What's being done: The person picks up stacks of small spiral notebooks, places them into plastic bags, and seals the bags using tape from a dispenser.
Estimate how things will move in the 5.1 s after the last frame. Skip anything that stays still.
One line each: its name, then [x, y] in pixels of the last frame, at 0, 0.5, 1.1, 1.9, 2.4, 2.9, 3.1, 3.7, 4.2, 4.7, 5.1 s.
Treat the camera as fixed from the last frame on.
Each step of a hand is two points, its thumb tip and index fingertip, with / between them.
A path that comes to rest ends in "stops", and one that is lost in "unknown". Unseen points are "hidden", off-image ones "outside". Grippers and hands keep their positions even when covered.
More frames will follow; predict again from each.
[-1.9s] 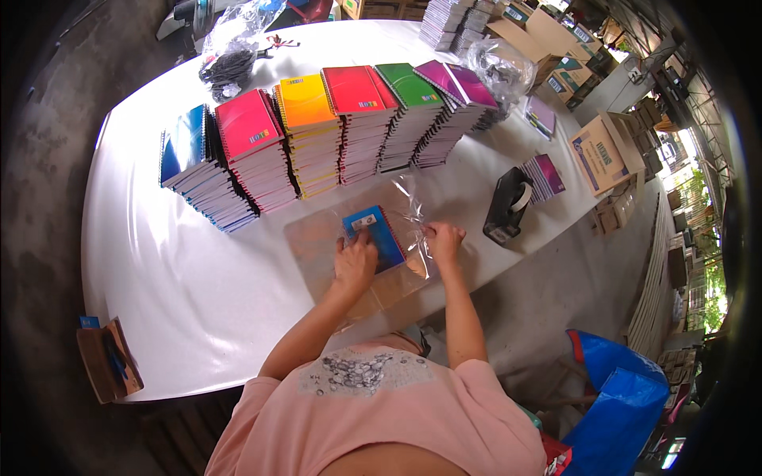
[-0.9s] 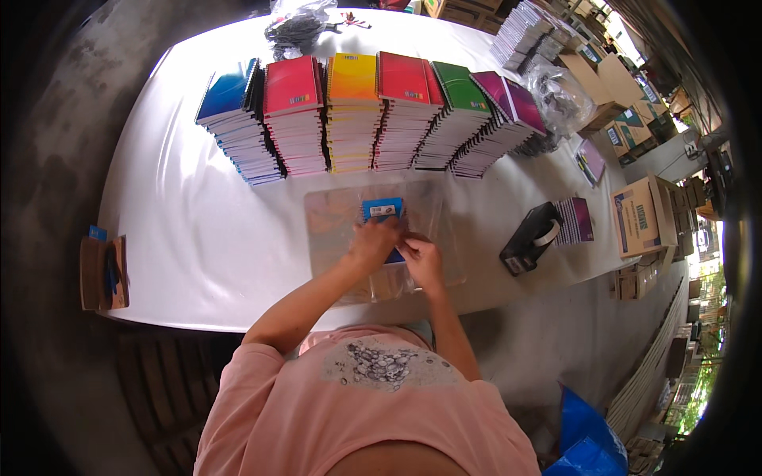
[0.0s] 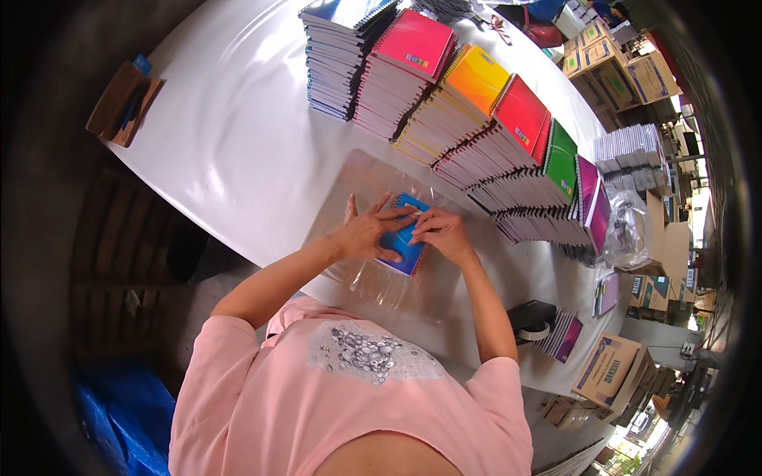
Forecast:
left hand: [394, 264]/[411, 223] [398, 237]/[407, 198] [387, 238]/[413, 206] [388, 246]/[415, 209] [392, 246]/[417, 212] [389, 250]/[418, 218] [389, 246]/[412, 207] [384, 279]/[378, 196] [370, 249]/[380, 193] [353, 254]/[395, 251] [381, 230]/[413, 211]
right hand: [415, 240]/[416, 235] [398, 242]/[405, 190] [512, 338]/[506, 338] [500, 346]/[496, 344] [480, 349]/[481, 352] [397, 223]/[405, 226] [407, 232]/[429, 230] [389, 259]/[447, 235] [425, 280]/[459, 253] [392, 279]/[411, 251] [398, 271]/[401, 245]

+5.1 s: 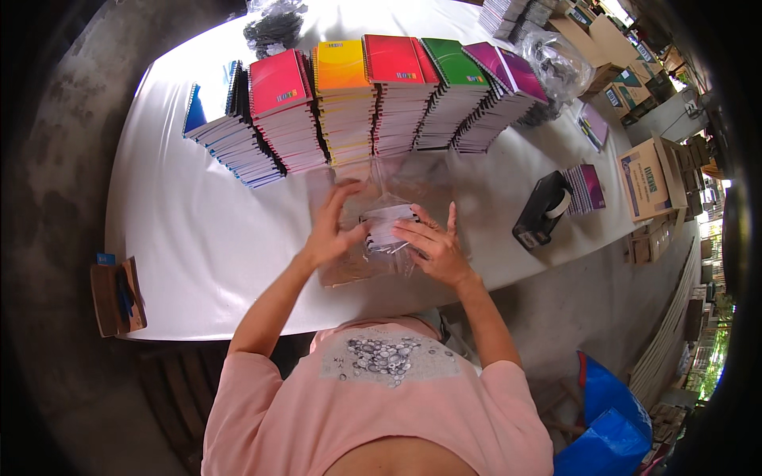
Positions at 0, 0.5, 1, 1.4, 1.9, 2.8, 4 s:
left hand: [370, 234]/[380, 201] [364, 235]/[379, 208] [359, 262]/[388, 228] [353, 269]/[389, 229] [347, 275]/[393, 241] [384, 226]/[377, 210] [374, 252]/[393, 234]
right hand: [411, 252]/[394, 232] [409, 251]/[395, 234] [544, 223]/[541, 227] [532, 243]/[538, 243] [389, 228]/[384, 167] [400, 220]/[399, 199] [549, 217]/[546, 227]

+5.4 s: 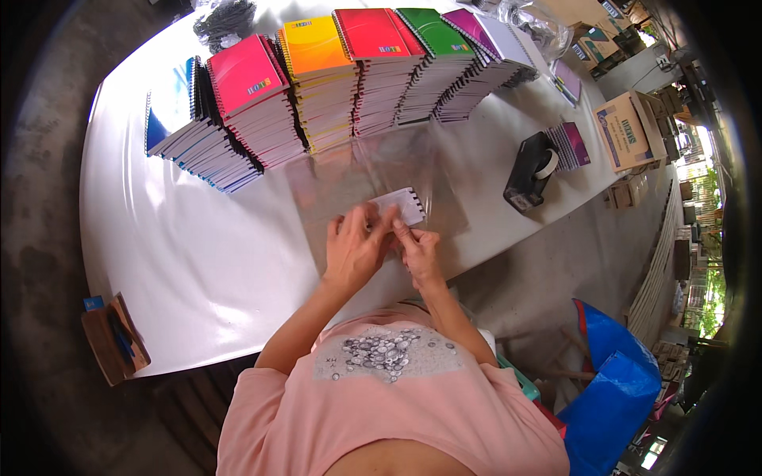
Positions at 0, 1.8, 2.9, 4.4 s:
left hand: [387, 240]/[394, 211] [370, 257]/[390, 218] [349, 266]/[401, 220] [381, 205]/[375, 195]
right hand: [396, 221]/[394, 243] [381, 180]/[370, 174] [492, 187]/[488, 173] [386, 201]/[379, 183]

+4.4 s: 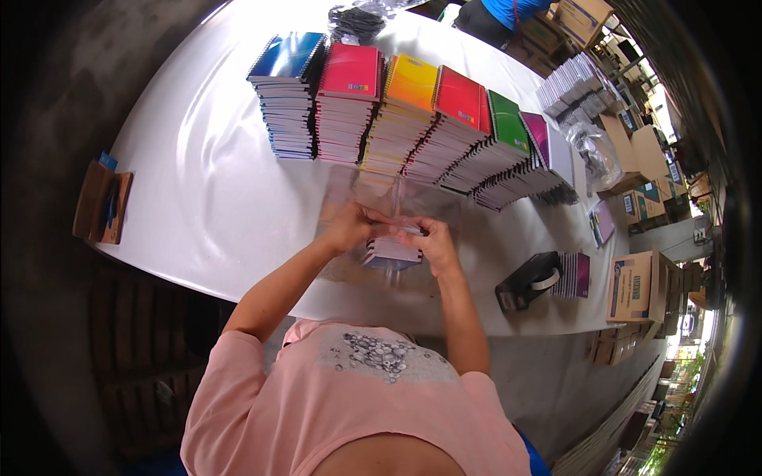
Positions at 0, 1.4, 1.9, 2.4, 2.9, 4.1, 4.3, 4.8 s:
strip of clear tape: hidden hidden [504, 321] [406, 260] [392, 445] [371, 458] [390, 270] [388, 268]
left hand: [393, 238]/[392, 228] [375, 255]/[394, 242] [376, 258]/[395, 246] [380, 264]/[390, 237] [380, 267]/[389, 233] [377, 265]/[385, 229] [379, 269]/[386, 232] [376, 267]/[401, 245]
right hand: [398, 237]/[401, 221] [529, 287]/[523, 289] [499, 317]/[502, 322] [420, 261]/[410, 258] [401, 442]/[370, 411] [379, 434]/[381, 413] [393, 273]/[380, 283] [392, 264]/[378, 278]

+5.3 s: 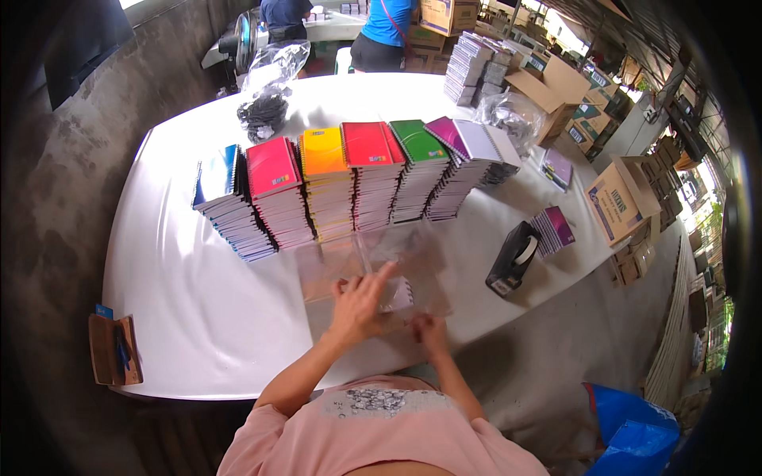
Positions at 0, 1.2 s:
stack of small spiral notebooks with blue cover: [391, 295] [554, 222]
clear plastic wrapping bag: [391, 295] [554, 222]
left hand: [394, 316]/[396, 268] [366, 316]/[352, 282]
right hand: [412, 316]/[410, 318] [576, 218]/[580, 205]

